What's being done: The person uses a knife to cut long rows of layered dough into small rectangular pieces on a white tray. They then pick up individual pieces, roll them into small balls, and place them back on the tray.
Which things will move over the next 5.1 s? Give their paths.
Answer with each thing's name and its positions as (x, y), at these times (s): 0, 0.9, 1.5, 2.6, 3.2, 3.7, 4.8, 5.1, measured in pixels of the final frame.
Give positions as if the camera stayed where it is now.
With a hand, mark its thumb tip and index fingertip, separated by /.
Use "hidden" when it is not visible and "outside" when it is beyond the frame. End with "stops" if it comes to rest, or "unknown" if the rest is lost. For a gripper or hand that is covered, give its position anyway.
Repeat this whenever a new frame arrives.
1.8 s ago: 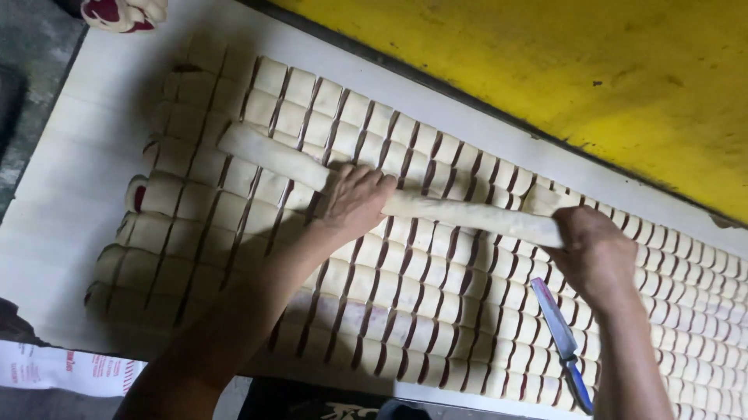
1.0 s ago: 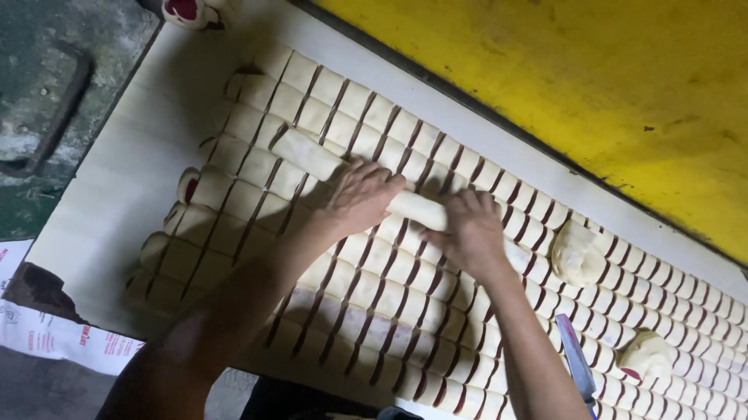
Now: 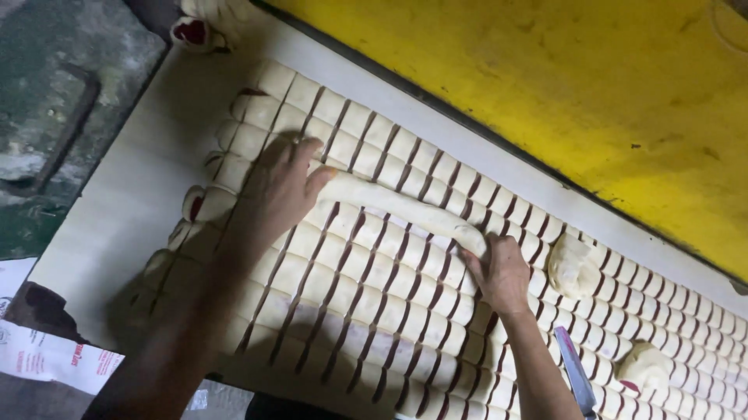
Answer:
long filled dough roll: (392, 203) (391, 100) (380, 101) (387, 96) (390, 101) (397, 110) (433, 126) (425, 121)
left hand: (327, 168)/(314, 151) (313, 37)/(313, 26) (280, 26)/(294, 18) (305, 60)/(326, 35) (350, 88)/(373, 69) (414, 122)/(427, 96) (491, 163)/(510, 147) (494, 163)/(511, 142)
right hand: (458, 254)/(482, 233) (371, 94)/(373, 87) (292, 52)/(299, 36) (325, 73)/(330, 49) (385, 108)/(387, 80) (436, 136)/(440, 112) (518, 179)/(521, 162) (521, 180)/(522, 165)

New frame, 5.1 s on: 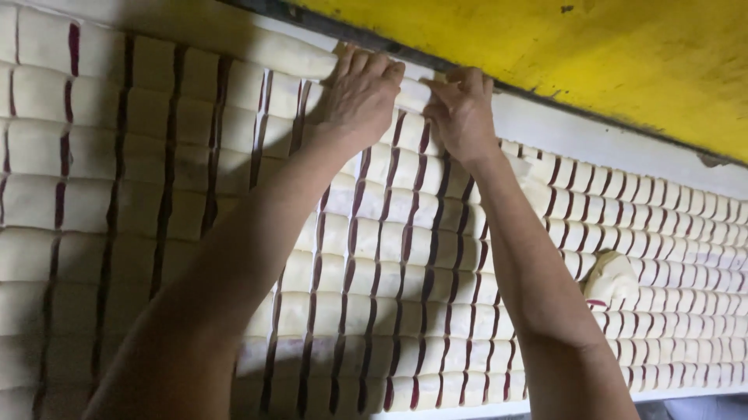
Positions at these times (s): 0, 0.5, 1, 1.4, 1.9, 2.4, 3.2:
long filled dough roll: (280, 51) (254, 43) (232, 32) (187, 33) (161, 28) (121, 13) (116, 15)
left hand: (386, 90)/(402, 54) (366, 85)/(378, 62) (176, 55)/(168, 2) (57, 24)/outside (38, 13)/outside (37, 12)/outside outside
right hand: (428, 104)/(423, 83) (412, 11)/(413, 2) (385, 26)/(399, 30) (335, 24)/(329, 15) outside outside outside

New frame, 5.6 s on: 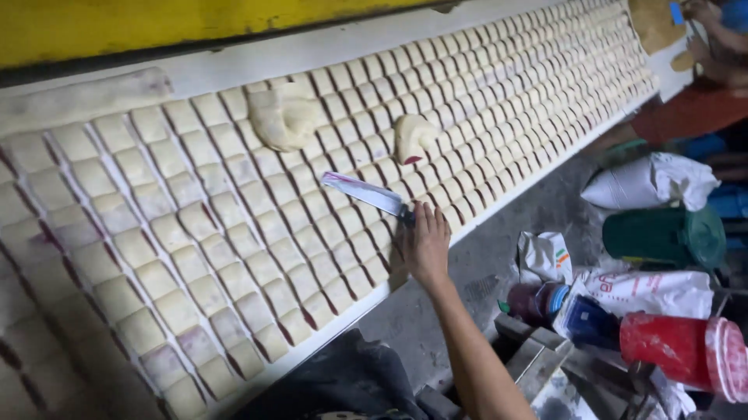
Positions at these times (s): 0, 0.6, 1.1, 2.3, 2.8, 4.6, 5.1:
blue-handled knife: (383, 202) (449, 236) (470, 186) (510, 120) stops
medium filled dough roll: (284, 118) (284, 118) (284, 118) (284, 118) (284, 118) (354, 193) (326, 203)
short curled dough roll: (415, 138) (415, 138) (415, 138) (415, 138) (402, 149) (469, 169) (469, 169)
left hand: (147, 83)/(95, 34) (315, 258)/(282, 227) (315, 262)/(296, 225) (427, 205)/(404, 188) (412, 174)/(393, 154) (369, 212)/(350, 198) (309, 214)/(309, 222)
right hand: (406, 232)/(418, 203) (485, 275)/(482, 268) (504, 220)/(499, 198) (479, 177)/(471, 143) (422, 142)/(404, 115) (442, 178)/(407, 172) (460, 174)/(416, 148)

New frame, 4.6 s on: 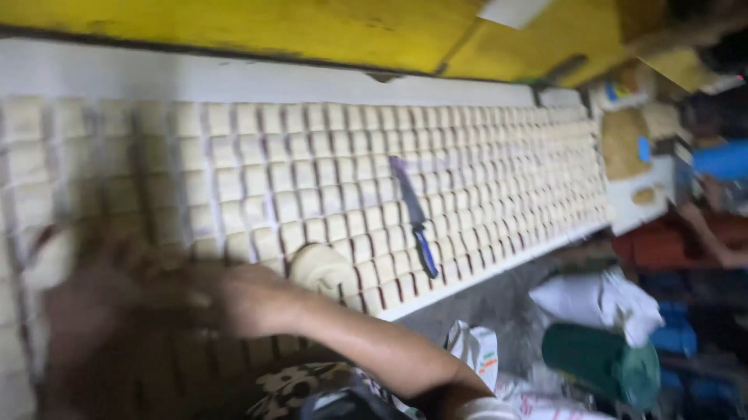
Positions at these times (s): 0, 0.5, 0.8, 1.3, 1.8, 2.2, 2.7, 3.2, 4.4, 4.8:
medium filled dough roll: (129, 268) (97, 268) (122, 304) (112, 293) (55, 277) (121, 274) (148, 266) (142, 265) (139, 262) (115, 216)
left hand: (132, 302)/(107, 277) (82, 274)/(80, 284) (69, 255)/(78, 266) (73, 254)/(91, 246) (56, 234)/(33, 261) (6, 242)/(45, 238) (152, 238)/(128, 231) (106, 224)/(96, 239) (53, 264)/(59, 269) outside
right hand: (168, 308)/(152, 276) (181, 315)/(173, 245) (200, 303)/(206, 304) (179, 317)/(165, 281) (229, 346)/(201, 277) (227, 316)/(215, 279) (153, 301)/(136, 264) (158, 329)/(141, 262) (120, 308)/(130, 261) (115, 254)/(113, 215)

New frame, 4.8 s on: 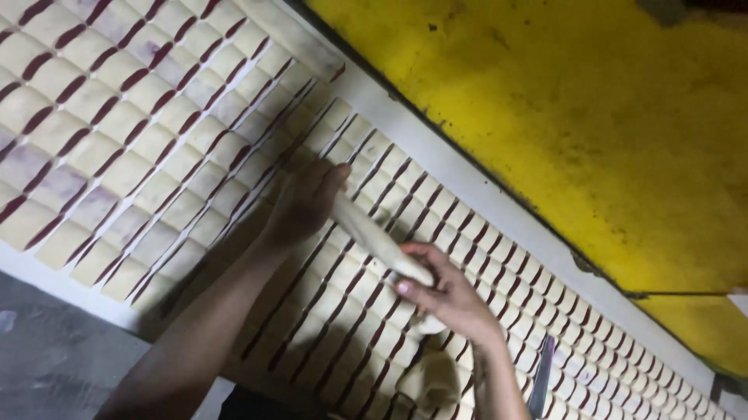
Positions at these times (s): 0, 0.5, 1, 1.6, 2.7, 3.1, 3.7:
medium filled dough roll: (368, 233) (377, 104) (393, 118) (420, 135) (428, 136) (407, 132) (420, 146)
left hand: (352, 169)/(342, 190) (365, 85)/(367, 75) (388, 106)/(400, 94) (417, 133)/(427, 123) (456, 166)/(464, 134) (396, 122)/(398, 111) (398, 131)/(419, 116)
right hand: (398, 285)/(402, 253) (385, 120)/(393, 109) (402, 138)/(409, 121) (439, 174)/(455, 149) (456, 175)/(479, 166) (405, 136)/(415, 110) (445, 174)/(451, 148)

